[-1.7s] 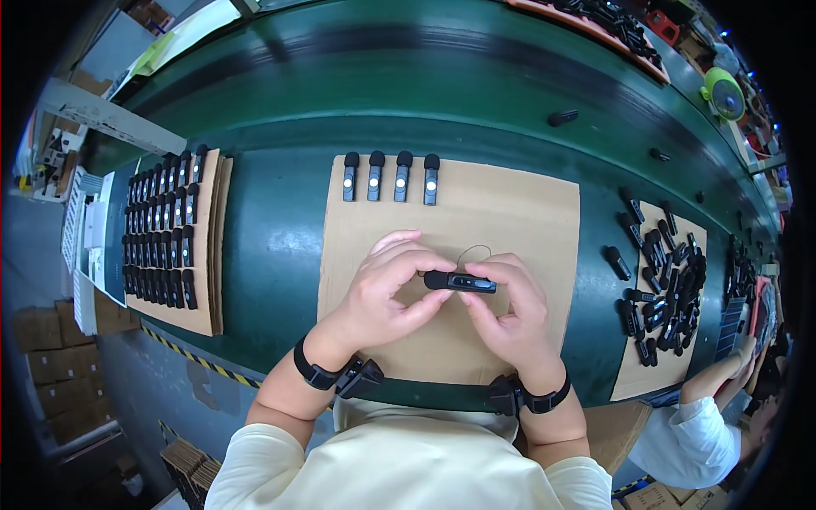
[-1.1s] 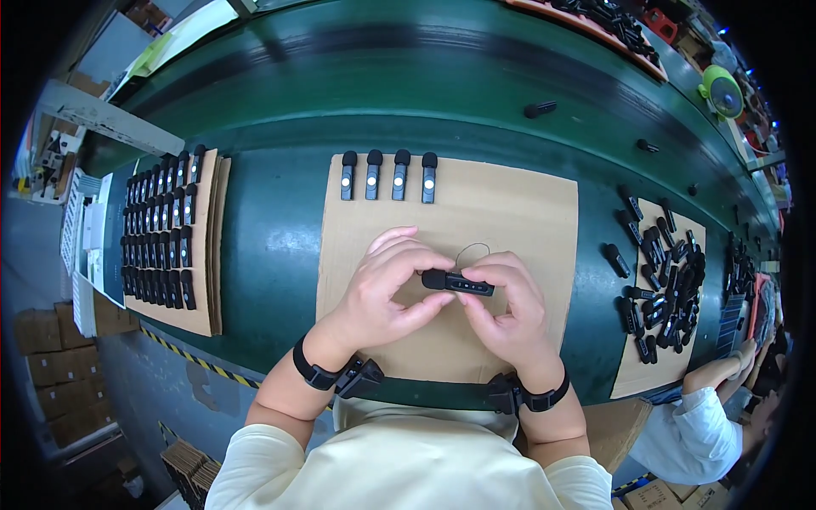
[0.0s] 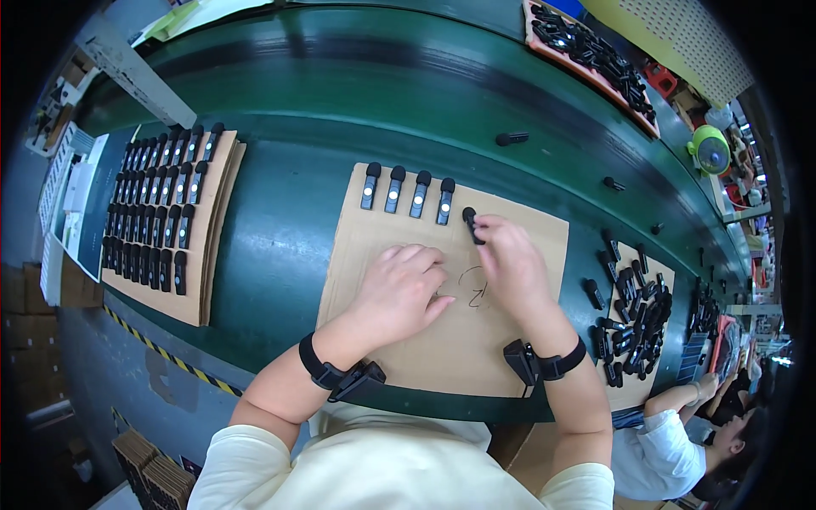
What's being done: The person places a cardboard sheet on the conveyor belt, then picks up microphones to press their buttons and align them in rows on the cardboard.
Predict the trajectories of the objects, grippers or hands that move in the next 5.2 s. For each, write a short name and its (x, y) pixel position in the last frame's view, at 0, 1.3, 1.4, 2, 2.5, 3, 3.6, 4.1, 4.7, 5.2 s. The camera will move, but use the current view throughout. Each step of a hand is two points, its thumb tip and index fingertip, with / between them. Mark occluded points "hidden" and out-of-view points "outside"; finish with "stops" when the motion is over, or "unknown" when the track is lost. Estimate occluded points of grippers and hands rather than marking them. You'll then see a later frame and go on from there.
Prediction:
black clip-on microphone: (474, 226) (470, 207) stops
black clip-on microphone: (511, 138) (511, 138) (467, 123) (486, 260) (481, 306) (471, 305) (473, 310) (473, 307) (504, 240) (487, 232)
left hand: (446, 300)/(441, 281) (447, 302)/(442, 287) (448, 301)/(442, 287) (445, 295)/(444, 275) (454, 316)/(464, 291) (456, 315)/(466, 291) (453, 317)/(466, 298) (454, 314)/(460, 295) (451, 312)/(453, 286) (453, 314)/(452, 290)
right hand: (484, 245)/(487, 232) (485, 132)/(486, 116) (482, 129)/(483, 115) (511, 256)/(490, 250) (471, 312)/(476, 290) (463, 318)/(477, 297) (467, 317)/(482, 299) (469, 318)/(482, 302) (505, 257)/(510, 242) (488, 260)/(490, 249)

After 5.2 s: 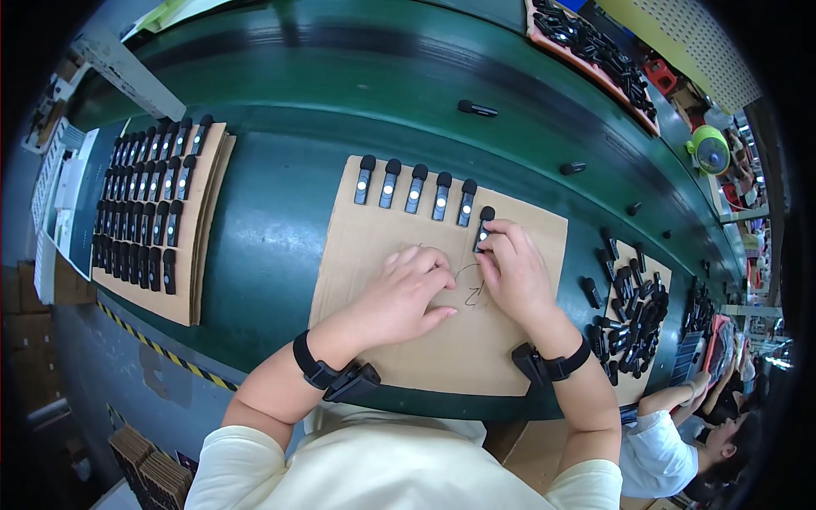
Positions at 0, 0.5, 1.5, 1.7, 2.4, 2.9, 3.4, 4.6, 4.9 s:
black clip-on microphone: (485, 229) (490, 209) stops
black clip-on microphone: (478, 108) (478, 108) (478, 108) (478, 108) (478, 108) (376, 75) (489, 271) (469, 311) (466, 317)
black clip-on microphone: (573, 168) (573, 168) (567, 237) (547, 263) (520, 273) (532, 284) (531, 300) (518, 327) (514, 333)
left hand: (448, 312)/(448, 288) (447, 314)/(448, 290) outside outside (353, 77)/(362, 73) (341, 87)/(342, 75) (438, 265)/(450, 241) (457, 326)/(466, 297) (452, 329)/(462, 307)
right hand: (485, 257)/(488, 246) (498, 232)/(501, 217) (577, 234)/(566, 213) (563, 258)/(546, 237) (521, 270)/(504, 253) (513, 278)/(506, 269) (499, 295)/(495, 266) (466, 325)/(480, 299) (462, 329)/(473, 307)

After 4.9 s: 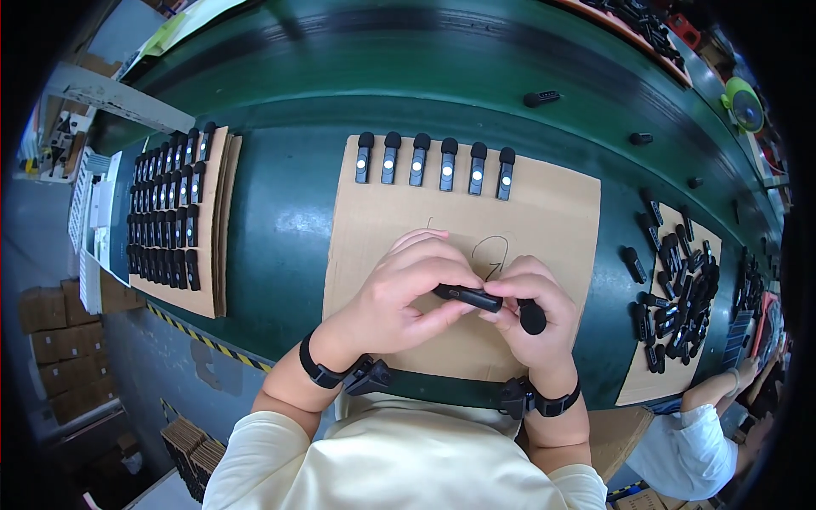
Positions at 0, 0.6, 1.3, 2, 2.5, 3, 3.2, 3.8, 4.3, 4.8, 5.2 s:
black clip-on microphone: (468, 297) (528, 214) (529, 180) stops
black clip-on microphone: (530, 315) (545, 246) (532, 216) (645, 236) hidden hidden hidden hidden (645, 261) stops
black clip-on microphone: (542, 98) (542, 98) (542, 98) (542, 98) (542, 98) (542, 98) (377, 68) (455, 168) (495, 288) (490, 288) (489, 293)
black clip-on microphone: (640, 138) (640, 138) (640, 138) (640, 138) (570, 93) (437, 36) (389, 53) (395, 137) (554, 315) (554, 310) (552, 316)
left hand: (464, 310)/(472, 285) (466, 278)/(465, 250) (464, 281)/(462, 255) (459, 279)/(459, 255) (461, 277)/(460, 254) (469, 279)/(466, 257) (472, 280)/(469, 256) (468, 277)/(466, 252) (469, 298)/(480, 261) (466, 299)/(475, 269) (464, 301)/(473, 276)
right hand: (476, 310)/(482, 284) (536, 235)/(537, 211) (539, 215)/(537, 195) (636, 241)/(645, 228) (583, 118)/(579, 99) (480, 63)/(468, 48) (430, 74)/(423, 58) (500, 177)/(488, 163) (493, 295)/(497, 269) (488, 302)/(500, 272) (491, 303)/(503, 277)

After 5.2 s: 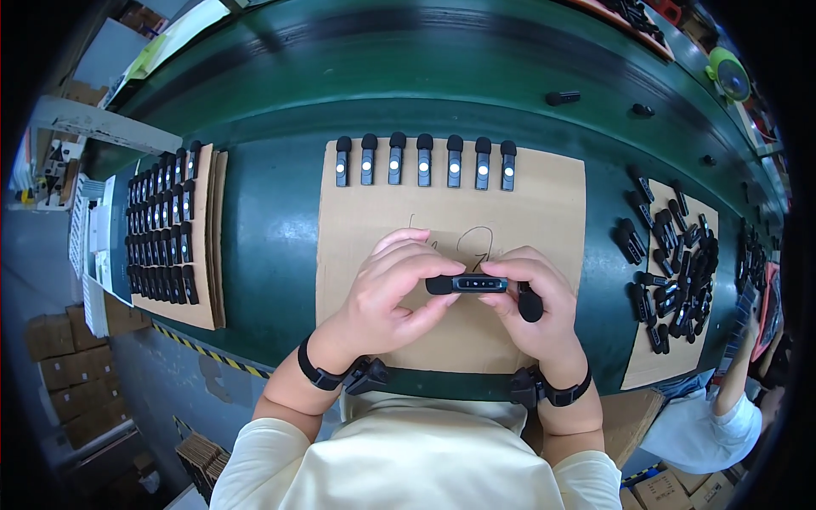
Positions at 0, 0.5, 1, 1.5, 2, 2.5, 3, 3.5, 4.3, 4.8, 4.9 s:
black clip-on microphone: (467, 284) (458, 290) (470, 285) (543, 190) (532, 176) (531, 169) stops
black clip-on microphone: (528, 302) (523, 314) (509, 318) (556, 222) (543, 214) (478, 277) (467, 281) (466, 280) (462, 285) (469, 278) (488, 266)
left hand: (449, 295)/(455, 269) (456, 300)/(459, 274) (458, 297)/(464, 270) (458, 288)/(460, 258) (457, 293)/(459, 264) (464, 290)/(471, 261) (454, 295)/(451, 261) (456, 294)/(457, 263) (454, 294)/(457, 265) (458, 291)/(461, 260) (460, 289)/(462, 257)
right hand: (477, 294)/(485, 267) (471, 299)/(479, 277) (466, 298)/(471, 272) (551, 214)/(552, 198) (544, 207)/(542, 193) (487, 269)/(475, 223) (468, 295)/(469, 268) (471, 290)/(475, 264) (469, 295)/(476, 274) (475, 290)/(478, 268) (495, 275)/(499, 254)

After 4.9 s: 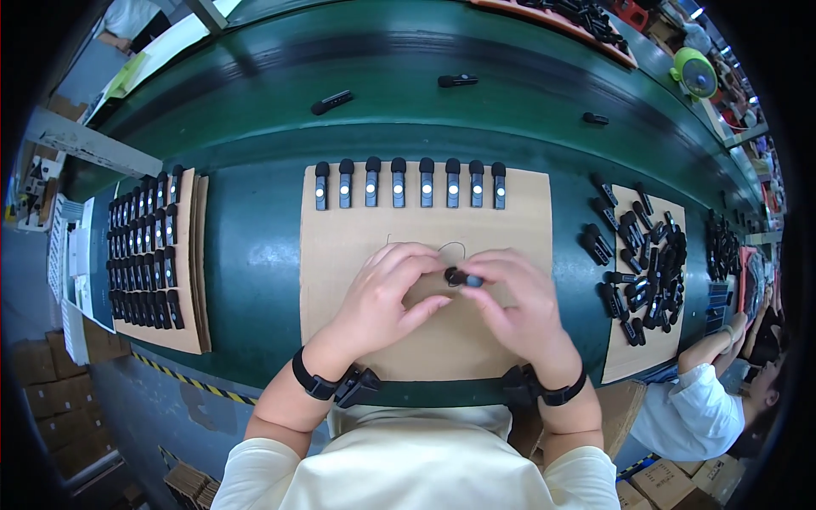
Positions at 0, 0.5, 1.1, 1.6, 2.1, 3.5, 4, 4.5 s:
black clip-on microphone: (464, 278) (525, 222) (529, 190) stops
black clip-on microphone: (331, 102) (331, 102) (331, 102) (331, 102) (258, 115) (346, 217) (343, 347) (395, 358)
black clip-on microphone: (458, 80) (458, 80) (458, 80) (458, 80) (458, 80) (629, 299) (609, 353) (614, 354)
black clip-on microphone: (594, 119) (594, 119) (594, 119) (594, 119) (524, 90) (643, 323) (626, 350) (629, 348)
left hand: (438, 302)/(438, 272) (438, 304)/(436, 276) (439, 307)/(438, 280) (390, 278)/(389, 250) (265, 124)/(259, 112) (326, 219)/(328, 207) (317, 326)/(318, 309) (351, 339)/(352, 322)
right hand: (470, 287)/(473, 266) (534, 247)/(535, 236) (537, 215)/(537, 199) (579, 152)/(576, 128) (544, 104)/(539, 93) (622, 305)/(626, 289) (608, 362)/(615, 350) (610, 363)/(626, 352)

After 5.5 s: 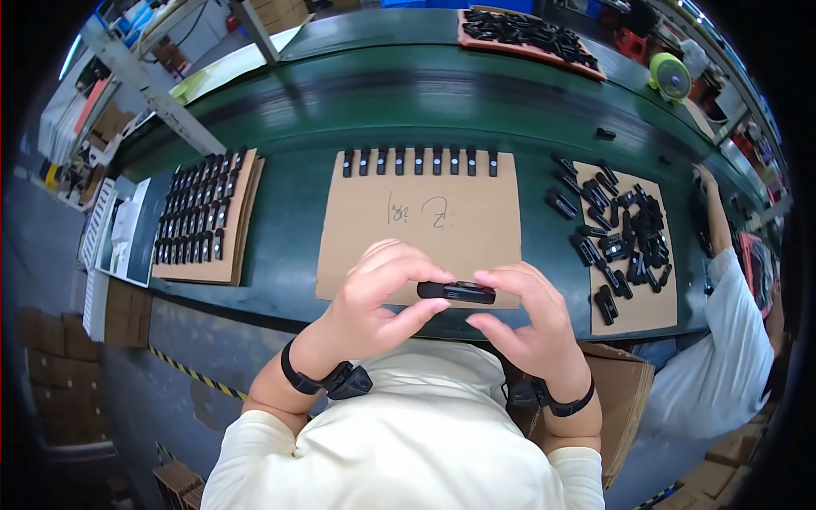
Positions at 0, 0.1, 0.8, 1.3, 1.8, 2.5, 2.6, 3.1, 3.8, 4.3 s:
black clip-on microphone: (456, 292) (453, 291) (446, 170) (439, 175) (432, 179) (432, 181) (433, 186) (436, 190) (347, 178) (338, 188)
left hand: (440, 306)/(439, 275) (439, 307)/(437, 273) (436, 224)/(433, 201) (434, 232)/(432, 208) (433, 234)/(436, 209) (437, 238)/(439, 217) (437, 243)/(442, 220) (436, 245)/(442, 223) (347, 217)/(348, 201) (336, 230)/(338, 210)
right hand: (483, 316)/(484, 278) (475, 312)/(477, 277) (452, 220)/(450, 209) (444, 237)/(447, 213) (445, 235)/(446, 208) (445, 232)/(450, 207) (442, 238)/(446, 214) (451, 226)/(447, 217) (458, 228)/(453, 228) (458, 228)/(451, 227)

